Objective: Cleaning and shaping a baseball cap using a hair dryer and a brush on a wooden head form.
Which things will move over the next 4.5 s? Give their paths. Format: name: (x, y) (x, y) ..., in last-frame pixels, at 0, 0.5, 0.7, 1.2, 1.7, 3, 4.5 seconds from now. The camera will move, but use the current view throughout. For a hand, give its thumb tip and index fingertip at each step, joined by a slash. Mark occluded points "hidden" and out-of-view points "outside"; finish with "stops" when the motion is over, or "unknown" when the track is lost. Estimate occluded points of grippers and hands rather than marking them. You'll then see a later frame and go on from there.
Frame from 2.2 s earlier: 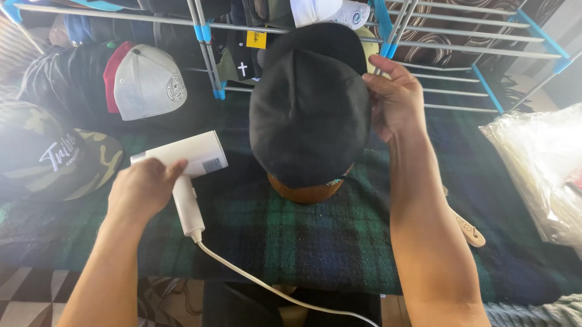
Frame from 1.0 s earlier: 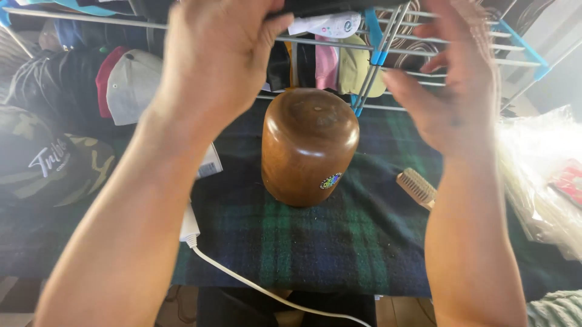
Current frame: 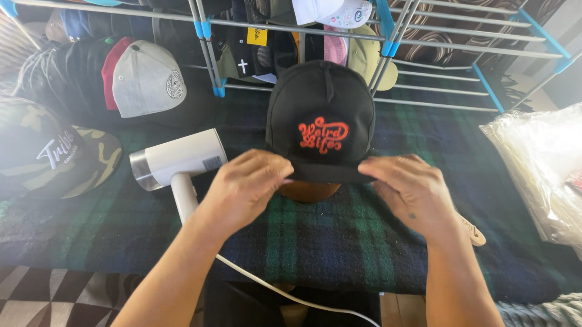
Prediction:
black baseball cap with red lettering: (320, 123) (316, 150) (317, 147) (317, 147) (318, 149) (320, 154) (326, 154)
white corded hair dryer (handheld steamer): (180, 159) (180, 159) (180, 159) (180, 159) (180, 159) (256, 43) (216, 69)
left hand: (286, 175)/(296, 171) (261, 132)/(266, 107) (280, 81)/(291, 77) (269, 84)/(293, 91) (270, 90)/(291, 108) (240, 89)/(232, 71) (214, 110)/(215, 91)
right hand: (375, 179)/(360, 169) (392, 130)/(385, 113) (380, 103)/(359, 98) (371, 105)/(350, 104) (369, 102)/(361, 95) (376, 118)/(354, 120) (374, 121)/(380, 120)

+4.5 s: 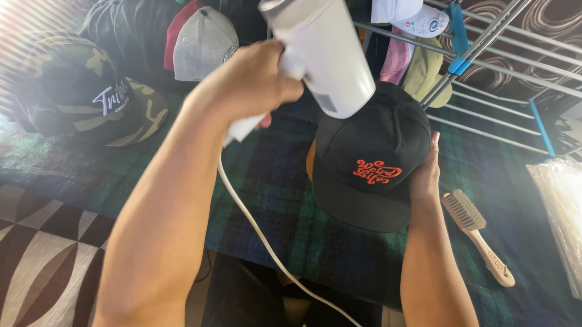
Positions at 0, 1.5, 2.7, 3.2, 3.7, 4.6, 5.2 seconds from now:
black baseball cap with red lettering: (373, 159) (373, 153) (367, 160) (368, 155) (366, 154) (381, 141) (368, 156)
white corded hair dryer (handheld steamer): (320, 50) (267, 132) (373, 51) (383, 33) (292, 79) (546, 129) (514, 86)
left hand: (292, 91)/(292, 72) (271, 171)/(262, 169) (327, 95)/(323, 68) (343, 50)/(336, 52) (278, 115)/(271, 112) (467, 189)/(445, 135) (319, 166)/(319, 154)
right hand: (435, 138)/(434, 137) (431, 146)/(434, 137) (436, 137)/(420, 138) (434, 142)/(433, 138) (432, 141)/(430, 135) (482, 200)/(454, 148) (510, 127)/(496, 139)

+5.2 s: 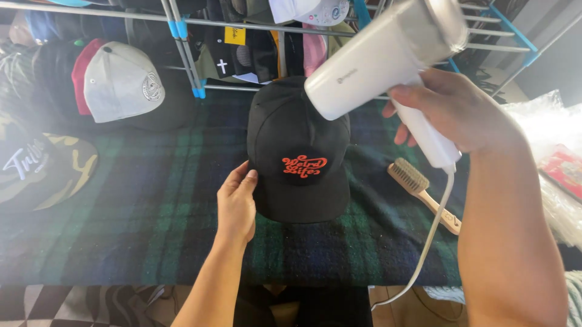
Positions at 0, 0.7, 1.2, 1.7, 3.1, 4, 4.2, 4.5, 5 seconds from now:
black baseball cap with red lettering: (298, 150) (297, 151) (297, 151) (295, 152) (298, 150) (295, 149) (297, 149) (294, 143) (305, 134)
white corded hair dryer (handheld steamer): (387, 56) (394, 109) (403, 148) (405, 88) (399, 148) (406, 191) (378, 192) (330, 198) (248, 165)
left hand: (253, 172)/(254, 160) (253, 176)/(245, 158) (253, 176)/(244, 158) (240, 121)/(234, 106) (246, 119)/(260, 116) (232, 134)/(250, 138) (224, 189)/(253, 173) (212, 200)/(263, 179) (201, 209)/(265, 182)
right hand: (394, 94)/(390, 106) (405, 120)/(391, 143) (412, 169)/(389, 177) (411, 128)/(404, 112) (410, 166)/(385, 179) (409, 228)/(410, 214) (390, 227)/(409, 239) (347, 234)/(358, 228) (267, 202)/(285, 179)

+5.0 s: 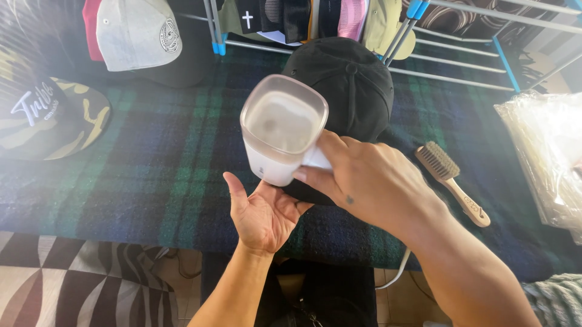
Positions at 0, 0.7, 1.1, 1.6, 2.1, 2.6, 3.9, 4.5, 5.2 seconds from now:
black baseball cap with red lettering: (344, 104) (333, 120) (333, 119) (329, 112) (330, 108) (336, 101) (327, 123) (333, 120) (333, 120)
white corded hair dryer (handheld steamer): (282, 132) (435, 160) (434, 133) (370, 168) (259, 163) (313, 184) (464, 91) (440, 172) (429, 173)
left hand: (225, 175)/(292, 152) (276, 172)/(309, 154) (275, 173)/(307, 155) (253, 180)/(307, 157) (267, 181)/(296, 159) (278, 177)/(310, 171) (325, 10)/(339, 33) (311, 24)/(320, 49) (307, 25)/(321, 53)
right hand: (301, 175)/(320, 151) (444, 198)/(465, 210) (444, 165)/(449, 181) (384, 209)/(393, 202) (303, 181)/(301, 141) (352, 206)/(355, 158) (452, 134)/(446, 139) (422, 199)/(404, 209) (414, 198)/(413, 185)

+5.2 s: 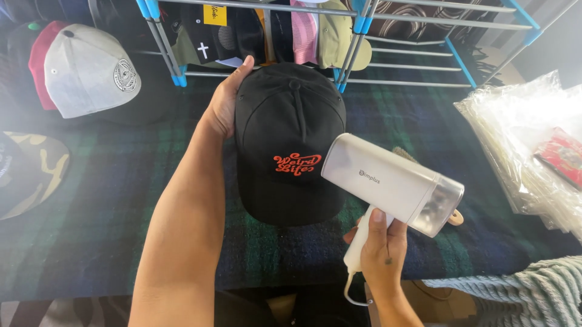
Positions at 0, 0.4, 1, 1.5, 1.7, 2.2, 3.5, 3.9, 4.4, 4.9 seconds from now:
black baseball cap with red lettering: (290, 144) (289, 142) (289, 143) (291, 144) (290, 143) (290, 143) (271, 157) (271, 157) (287, 152) (296, 143)
white corded hair dryer (handheld steamer): (391, 183) (397, 148) (418, 117) (362, 24) (365, 31) (371, 107) (405, 197) (119, 151) (241, 54) (222, 190)
left hand: (250, 56)/(270, 80) (251, 57)/(275, 80) (241, 53)/(267, 68) (239, 69)/(260, 79) (237, 69)/(252, 80) (229, 68)/(254, 85) (375, 293)/(377, 219) (212, 193)/(218, 187) (242, 132)/(237, 124) (233, 200)/(223, 208)
right hand: (379, 210)/(379, 196) (396, 169)/(374, 182) (427, 144)/(415, 151) (388, 29)/(394, 58) (385, 38)/(379, 66) (381, 111)/(375, 135) (390, 233)/(385, 231) (338, 216)/(342, 180) (340, 88)/(329, 76) (340, 83)/(328, 72)

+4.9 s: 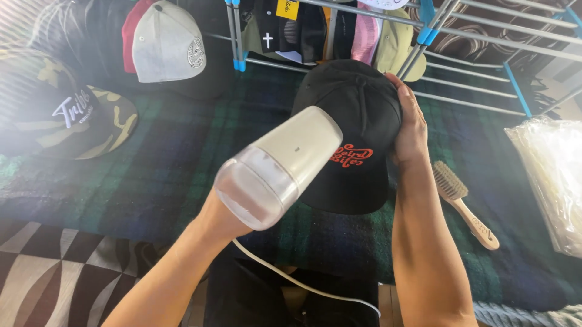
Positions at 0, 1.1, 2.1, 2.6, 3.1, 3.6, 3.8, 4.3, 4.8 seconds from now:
white corded hair dryer (handheld steamer): (279, 165) (243, 126) (230, 146) (255, 146) (255, 86) (319, 24) (317, 13) (255, 96) (258, 117)
left hand: (288, 176)/(276, 183) (259, 144)/(262, 168) (247, 167)/(248, 183) (278, 167)/(276, 178) (251, 101)/(247, 114) (301, 44)/(273, 43) (296, 24)/(274, 31) (245, 112)/(245, 128) (270, 156)/(261, 168)

